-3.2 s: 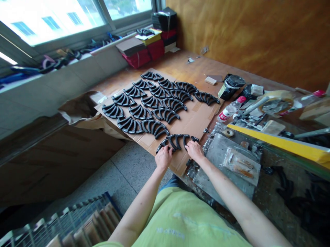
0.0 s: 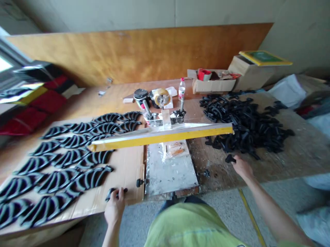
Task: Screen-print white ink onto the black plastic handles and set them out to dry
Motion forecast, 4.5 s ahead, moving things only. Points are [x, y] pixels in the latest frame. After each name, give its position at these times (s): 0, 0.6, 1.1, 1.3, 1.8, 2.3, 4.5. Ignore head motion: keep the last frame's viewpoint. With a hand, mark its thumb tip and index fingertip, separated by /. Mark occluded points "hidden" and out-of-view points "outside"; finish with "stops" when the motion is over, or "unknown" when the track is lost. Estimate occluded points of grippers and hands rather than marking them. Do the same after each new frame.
yellow-edged screen printing frame: [164, 136] [164, 136] [172, 152] [172, 164] [172, 164] [173, 165] [172, 157]
small ink squeegee: [166, 117] [166, 117] [166, 117] [166, 117] [165, 144] [164, 142] [152, 125]
black plastic handle: [116, 192] [135, 174] [131, 172] [129, 172] [129, 172] [129, 172] hidden
black plastic handle: [232, 159] [172, 148] hidden hidden hidden hidden hidden
left hand: [122, 190]/[120, 193] [132, 171]/[130, 164] [125, 150]/[138, 147] [144, 165]/[144, 159] [148, 167]/[146, 161] [146, 166]/[144, 160] [128, 155]/[139, 151]
right hand: [232, 162]/[232, 160] [175, 151]/[170, 151] [194, 131]/[189, 128] [179, 128]/[176, 120] [175, 149]/[172, 152] [167, 143]/[163, 140] [188, 135]/[184, 132]

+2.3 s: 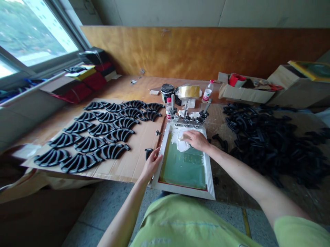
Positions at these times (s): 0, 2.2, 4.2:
yellow-edged screen printing frame: [185, 162] [189, 153] [198, 126]
small ink squeegee: [184, 137] [186, 117] [186, 117]
left hand: [162, 155]/[160, 149] [153, 138]/[161, 139] [154, 122]/[160, 121]
right hand: [185, 140]/[181, 135] [207, 138]/[203, 134] [203, 139]/[202, 136]

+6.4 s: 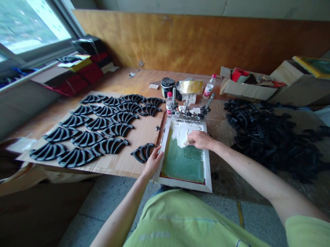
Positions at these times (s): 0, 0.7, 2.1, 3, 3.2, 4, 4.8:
yellow-edged screen printing frame: [184, 155] hidden [188, 120] [188, 148] [184, 155] [185, 156] [205, 120]
small ink squeegee: [186, 138] [190, 112] [190, 112] [190, 112] [188, 120] [186, 142] [188, 107]
black plastic handle: hidden hidden [220, 148] hidden hidden hidden [187, 140]
right hand: [190, 142]/[189, 143] [208, 115]/[207, 111] [222, 148]/[219, 146] unknown

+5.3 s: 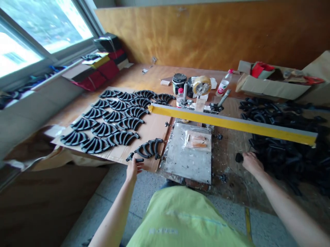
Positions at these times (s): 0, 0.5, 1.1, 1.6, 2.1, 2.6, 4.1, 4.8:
yellow-edged screen printing frame: [222, 121] [222, 121] [222, 121] [222, 121] [222, 121] [222, 121] [197, 148] [191, 155]
small ink squeegee: [200, 104] [200, 104] [200, 104] [200, 104] [200, 104] [200, 104] [200, 104] [194, 134]
bunch of black plastic handles: hidden hidden [145, 147] [143, 146] [141, 144] [149, 116] [158, 116] [158, 116]
black plastic handle: [240, 158] [195, 138] [197, 140] [197, 140] [197, 140] [197, 140] hidden hidden
left hand: [136, 157]/[143, 161] [140, 156]/[140, 161] [150, 154]/[149, 149] [149, 152]/[149, 148] [147, 149]/[147, 146] [151, 121]/[153, 120] [168, 130]/[173, 132] [172, 146]/[170, 141]
right hand: [245, 159]/[241, 156] [199, 142]/[195, 141] [154, 149]/[154, 147] [152, 148]/[153, 148] [149, 148]/[152, 145] [155, 121]/[157, 119] [227, 132]/[225, 126] [199, 140]/[196, 142]

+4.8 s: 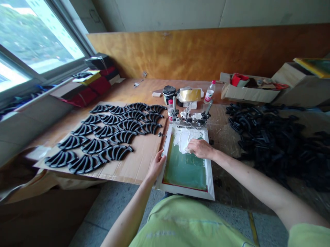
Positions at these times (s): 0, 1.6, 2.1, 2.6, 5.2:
yellow-edged screen printing frame: [186, 163] [185, 130] [196, 129] [186, 163] [196, 130]
small ink squeegee: [185, 142] [189, 117] stops
black plastic handle: hidden [238, 162] [189, 148] hidden hidden
left hand: [166, 156]/[164, 151] [155, 151]/[154, 159] [155, 124]/[162, 124] [164, 152]/[163, 147] unknown
right hand: [190, 148]/[188, 150] [240, 158]/[236, 157] [188, 151]/[185, 148] [200, 130]/[200, 121] [264, 159]/[273, 161]

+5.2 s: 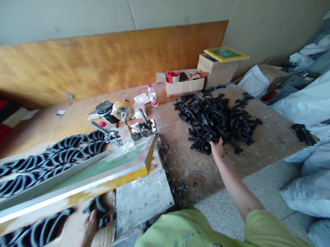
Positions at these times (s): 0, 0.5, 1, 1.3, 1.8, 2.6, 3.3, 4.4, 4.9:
yellow-edged screen printing frame: [88, 177] [88, 177] [88, 177] [88, 177] [88, 177] [128, 198] [130, 196] [58, 196] [58, 196]
small ink squeegee: [125, 134] [125, 134] [125, 134] [125, 134] [125, 134] [132, 148] [139, 165] [132, 131] [132, 131]
black plastic handle: [214, 141] [196, 143] [144, 159] [149, 158] [135, 170] hidden hidden [119, 194] [83, 222]
right hand: [210, 140]/[217, 138] [192, 144]/[196, 139] [147, 162]/[139, 159] [149, 164]/[146, 156] [135, 173]/[128, 166] [131, 152]/[127, 150] [137, 169]/[135, 173] [137, 188]/[134, 187] unknown

